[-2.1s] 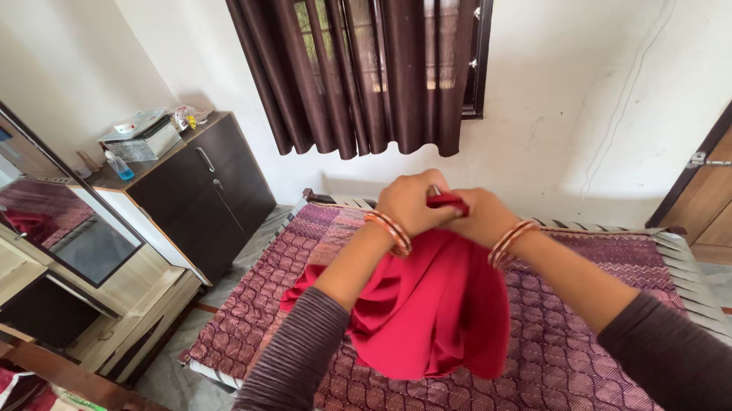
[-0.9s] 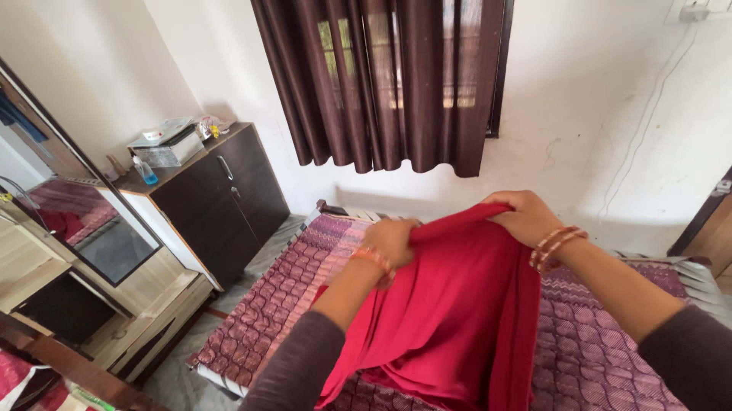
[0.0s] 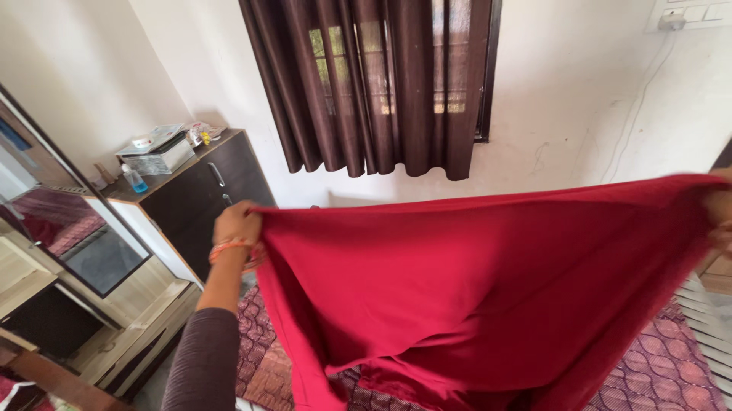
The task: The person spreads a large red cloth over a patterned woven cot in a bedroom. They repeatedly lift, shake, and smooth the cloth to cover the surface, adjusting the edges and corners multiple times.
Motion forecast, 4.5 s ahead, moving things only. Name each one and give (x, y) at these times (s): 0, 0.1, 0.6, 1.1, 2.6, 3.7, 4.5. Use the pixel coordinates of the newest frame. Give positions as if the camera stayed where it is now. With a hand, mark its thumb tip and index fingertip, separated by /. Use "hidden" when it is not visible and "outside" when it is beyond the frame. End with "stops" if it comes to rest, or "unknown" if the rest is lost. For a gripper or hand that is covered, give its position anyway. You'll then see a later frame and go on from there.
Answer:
large red cloth: (469, 291) (464, 300) (448, 303) (438, 288) (422, 299) (407, 183) (446, 215)
left hand: (257, 213)/(259, 208) (299, 189)/(303, 188) (451, 214)/(449, 187) (295, 230)/(292, 229) (387, 259)/(379, 238) (273, 94)/(280, 83) (218, 210)/(221, 198)

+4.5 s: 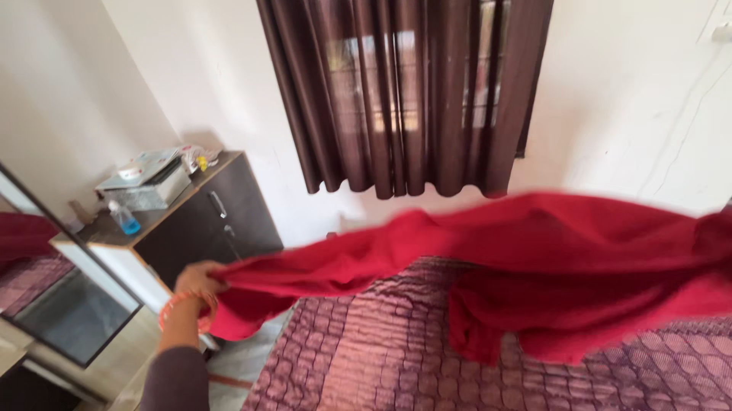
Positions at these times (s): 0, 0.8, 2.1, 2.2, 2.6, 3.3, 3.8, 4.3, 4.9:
large red cloth: (526, 268) (456, 304) (409, 287) (410, 285) (420, 280) (433, 301) (415, 192) (435, 240) (398, 292)
left hand: (225, 282)/(226, 265) (320, 273)/(328, 261) (246, 211)/(254, 201) (240, 213)/(247, 203) (225, 265)/(228, 264) (289, 224)/(295, 228) (221, 108)/(221, 87) (200, 219)/(202, 203) (201, 344)/(206, 341)
right hand: (588, 292)/(597, 271) (377, 354)/(394, 302) (429, 295)/(442, 287) (435, 275)/(448, 270) (451, 284)/(452, 279) (468, 299)/(467, 302) (473, 136)/(466, 115) (462, 222)/(452, 207) (442, 374)/(440, 371)

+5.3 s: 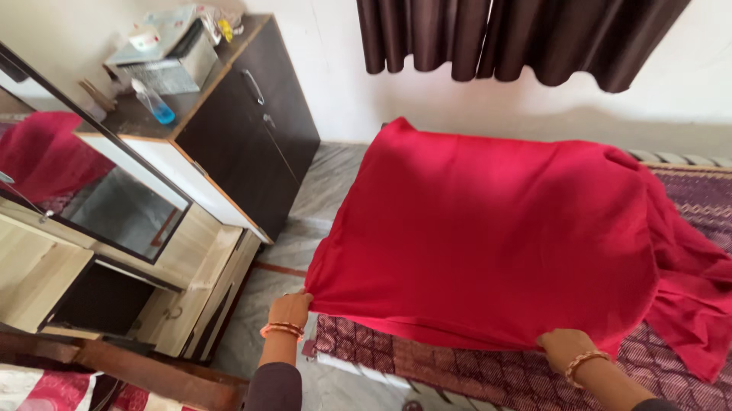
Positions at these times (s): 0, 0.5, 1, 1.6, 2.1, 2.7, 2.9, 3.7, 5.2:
large red cloth: (515, 240) (494, 250) (493, 247) (504, 254) (504, 254) (504, 254) (504, 254) (504, 254) (529, 215)
left hand: (302, 301)/(306, 302) (277, 344)/(281, 343) (284, 359)/(290, 349) (329, 302)/(338, 270) (355, 290)/(365, 256) (507, 276)/(523, 244) (541, 279)/(561, 247) (574, 271)/(579, 245) (587, 304)/(580, 277)
right hand: (551, 348)/(546, 347) (525, 404)/(527, 407) outside (456, 314)/(447, 278) (536, 323)/(534, 278) outside outside (710, 343)/(701, 309) (668, 348)/(645, 323)

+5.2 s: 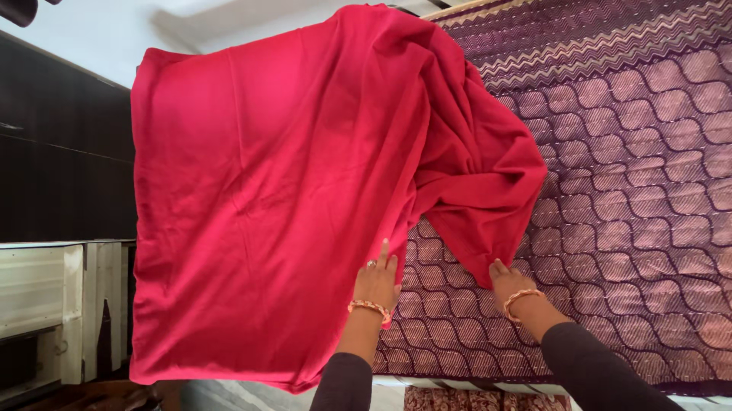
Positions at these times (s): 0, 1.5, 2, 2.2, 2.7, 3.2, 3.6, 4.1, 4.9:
large red cloth: (320, 194) (273, 317) (267, 331) outside outside outside outside outside (337, 376)
left hand: (398, 289)/(391, 256) (521, 288)/(455, 205) (267, 332)/(264, 321) (180, 388)/(190, 386) outside outside outside outside outside
right hand: (506, 299)/(490, 269) (506, 177)/(466, 163) (565, 326)/(560, 266) (617, 316)/(659, 255) outside outside outside outside/(416, 400) (668, 138)/(666, 106)

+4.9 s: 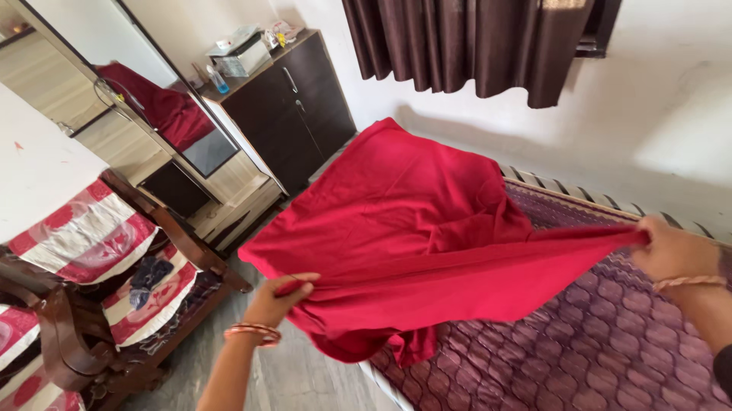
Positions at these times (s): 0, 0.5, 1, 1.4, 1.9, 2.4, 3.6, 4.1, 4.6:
large red cloth: (412, 240) (419, 247) (456, 261) (483, 261) (524, 276) (611, 316) outside outside outside
left hand: (312, 289)/(318, 278) (436, 351)/(436, 339) (478, 384)/(480, 369) (463, 402)/(459, 387) outside outside outside outside outside
right hand: (633, 246)/(640, 234) (571, 347)/(569, 312) (557, 355)/(554, 345) (632, 356)/(624, 351) (726, 377)/(706, 365) outside outside outside outside

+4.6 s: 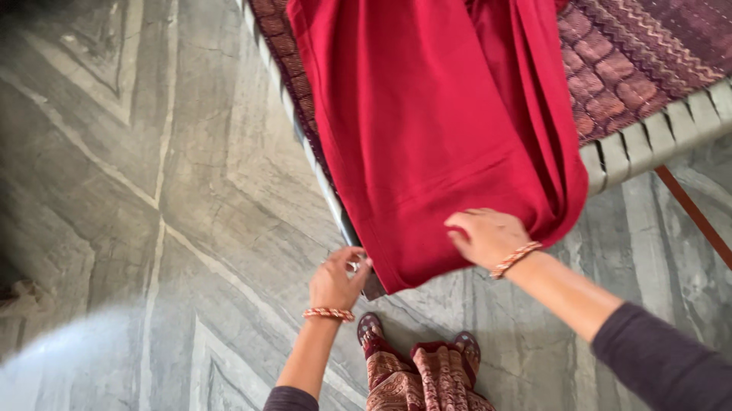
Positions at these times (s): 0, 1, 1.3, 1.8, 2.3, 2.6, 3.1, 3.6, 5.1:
large red cloth: (440, 126) (441, 84) (411, 60) (429, 91) (458, 92) (458, 92) (458, 92) (458, 92) (425, 37)
left hand: (370, 262)/(363, 255) (239, 202)/(242, 202) (272, 198)/(271, 193) (267, 161)/(267, 162) (276, 170)/(276, 172) (260, 138)/(264, 140) (240, 105)/(245, 109) (255, 38)/(259, 44) outside
right hand: (453, 234)/(454, 224) (335, 219)/(338, 212) (298, 294)/(305, 290) (346, 289)/(356, 287) (346, 156)/(354, 125) (371, 161)/(363, 143) (292, 74)/(302, 65) (276, 48)/(302, 29) (270, 49)/(276, 53)

